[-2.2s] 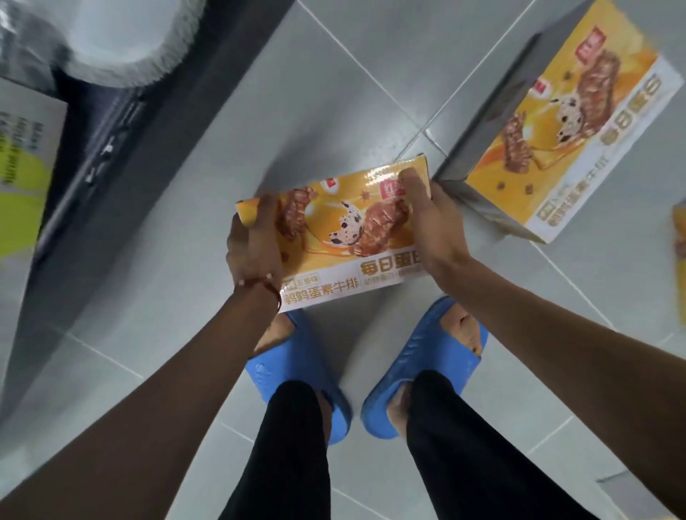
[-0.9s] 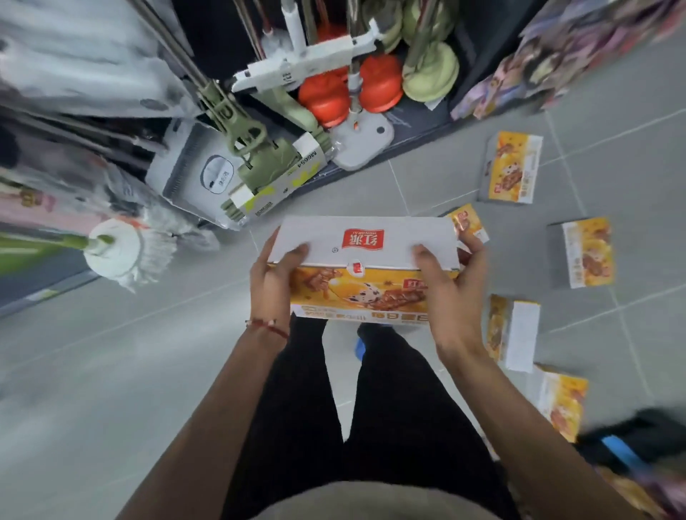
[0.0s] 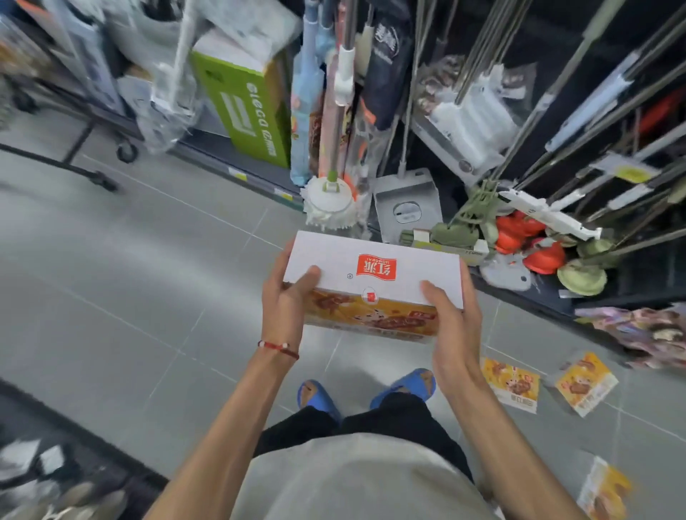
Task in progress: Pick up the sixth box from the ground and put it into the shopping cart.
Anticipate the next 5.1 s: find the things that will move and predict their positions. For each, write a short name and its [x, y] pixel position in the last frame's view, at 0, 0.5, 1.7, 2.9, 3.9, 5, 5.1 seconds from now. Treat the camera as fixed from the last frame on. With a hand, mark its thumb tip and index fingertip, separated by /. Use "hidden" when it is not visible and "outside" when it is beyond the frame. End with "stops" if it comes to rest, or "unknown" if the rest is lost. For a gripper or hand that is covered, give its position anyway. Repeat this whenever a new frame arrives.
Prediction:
yellow and white snack box: [373, 284] [186, 218] outside outside outside outside outside
left hand: [315, 273]/[309, 244] [108, 223]/[102, 207] outside outside outside outside outside
right hand: [422, 284]/[448, 254] [225, 199]/[234, 164] outside outside outside outside outside

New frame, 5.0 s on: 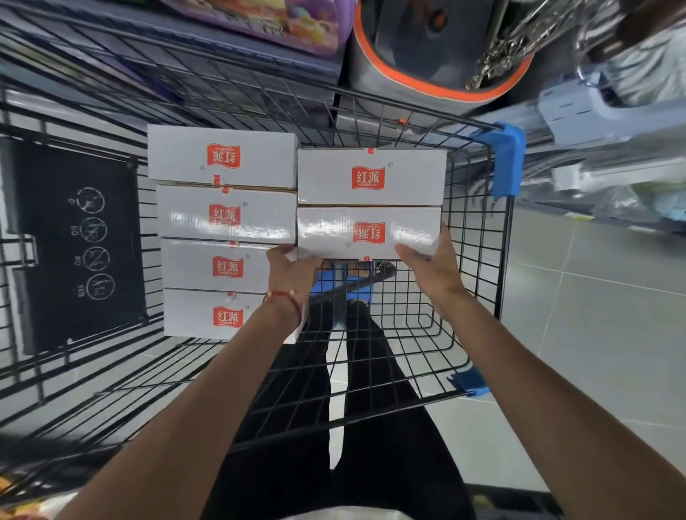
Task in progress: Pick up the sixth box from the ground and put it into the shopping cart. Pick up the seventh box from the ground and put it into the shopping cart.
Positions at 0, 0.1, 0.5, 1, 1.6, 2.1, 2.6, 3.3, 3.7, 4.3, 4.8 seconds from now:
left hand: [317, 263]/[294, 247] [316, 268]/[293, 249] [318, 277]/[295, 247] [343, 295]/[339, 276] [565, 501]/[595, 509] outside outside outside outside outside outside
right hand: [398, 249]/[422, 224] [398, 249]/[423, 223] [401, 250]/[426, 224] [438, 294]/[446, 273] outside outside outside outside outside outside outside

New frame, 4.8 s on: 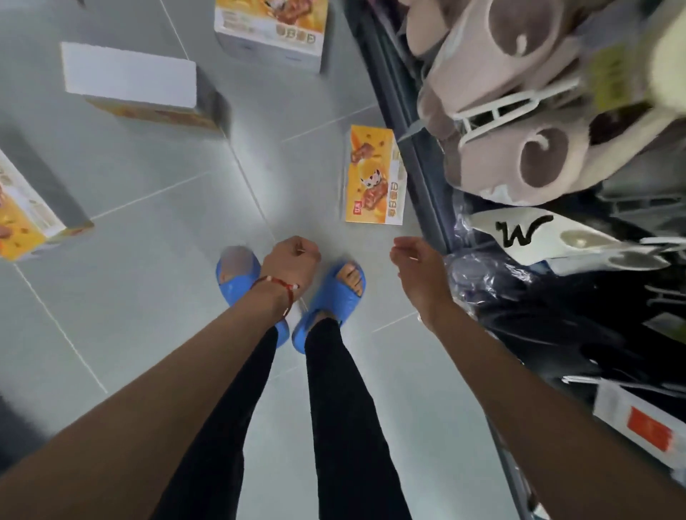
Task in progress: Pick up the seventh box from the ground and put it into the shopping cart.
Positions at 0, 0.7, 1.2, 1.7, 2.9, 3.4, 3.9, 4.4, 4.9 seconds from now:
yellow and white snack box: [374, 175] [374, 174] [358, 188] [290, 194] hidden hidden outside outside outside
left hand: [316, 255]/[321, 257] [365, 194]/[349, 202] [351, 208]/[343, 200] [287, 223]/[264, 215] unknown
right hand: [392, 254]/[390, 242] [392, 197]/[396, 201] [375, 210]/[373, 217] [324, 232]/[324, 237] unknown

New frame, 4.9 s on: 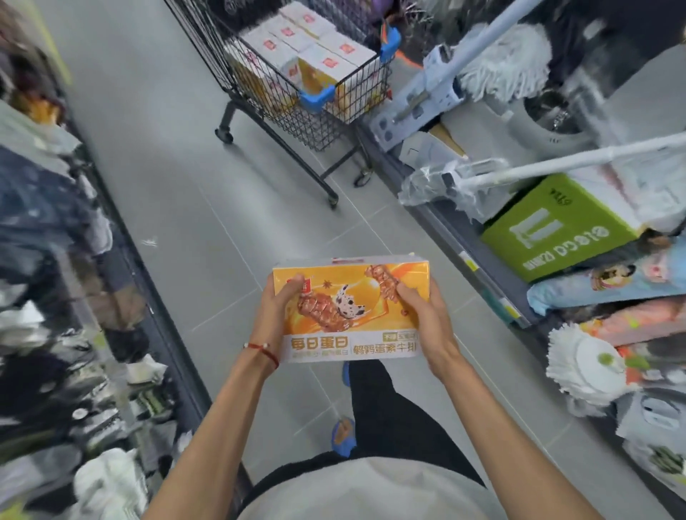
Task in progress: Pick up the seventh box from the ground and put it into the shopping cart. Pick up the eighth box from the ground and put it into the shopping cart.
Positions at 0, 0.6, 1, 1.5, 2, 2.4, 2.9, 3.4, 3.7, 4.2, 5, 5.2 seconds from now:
yellow and white snack box: [352, 309] [282, 105] [247, 2] outside [306, 22] [306, 42] [310, 59] [316, 79] [316, 85] [317, 83] stops
left hand: [306, 278]/[306, 278] [243, 81]/[241, 93] outside outside [279, 7]/[294, 11] [280, 33]/[298, 27] [287, 60]/[301, 38] [297, 88]/[313, 54] [292, 90]/[313, 53] [292, 88]/[312, 54] [296, 45]/[312, 29] [300, 69]/[321, 55]
right hand: [401, 284]/[405, 271] [322, 87]/[325, 85] outside/[301, 0] outside [304, 36]/[345, 41] [300, 59]/[346, 57] [307, 74]/[344, 69] [314, 92]/[349, 90] [317, 104]/[353, 92] [320, 104]/[351, 92] [311, 69]/[324, 64] [308, 98]/[325, 92]

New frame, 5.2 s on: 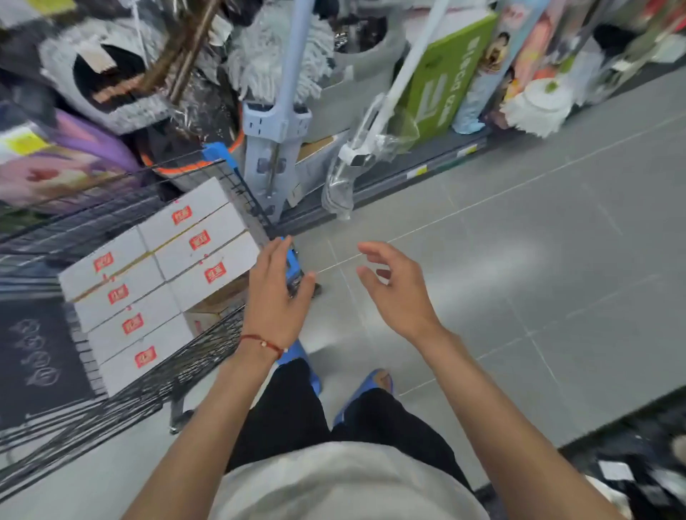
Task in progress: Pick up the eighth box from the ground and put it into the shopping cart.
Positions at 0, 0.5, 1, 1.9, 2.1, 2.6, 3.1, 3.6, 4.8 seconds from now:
left hand: [309, 274]/[288, 241] [560, 213]/[549, 187] outside outside outside outside outside outside outside
right hand: [362, 269]/[358, 245] [628, 240]/[632, 222] outside outside outside outside outside outside outside

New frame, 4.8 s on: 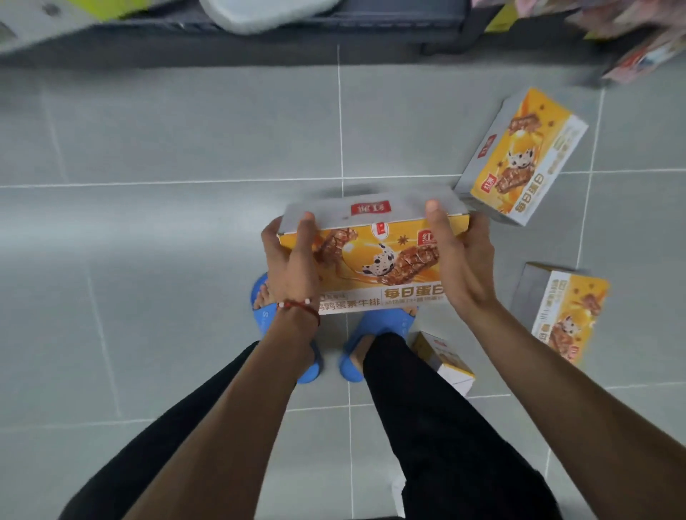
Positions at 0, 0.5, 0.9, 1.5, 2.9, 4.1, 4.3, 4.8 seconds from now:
yellow and white snack box: [373, 255] [92, 482] hidden hidden hidden hidden hidden hidden
left hand: [310, 215]/[290, 216] outside unknown

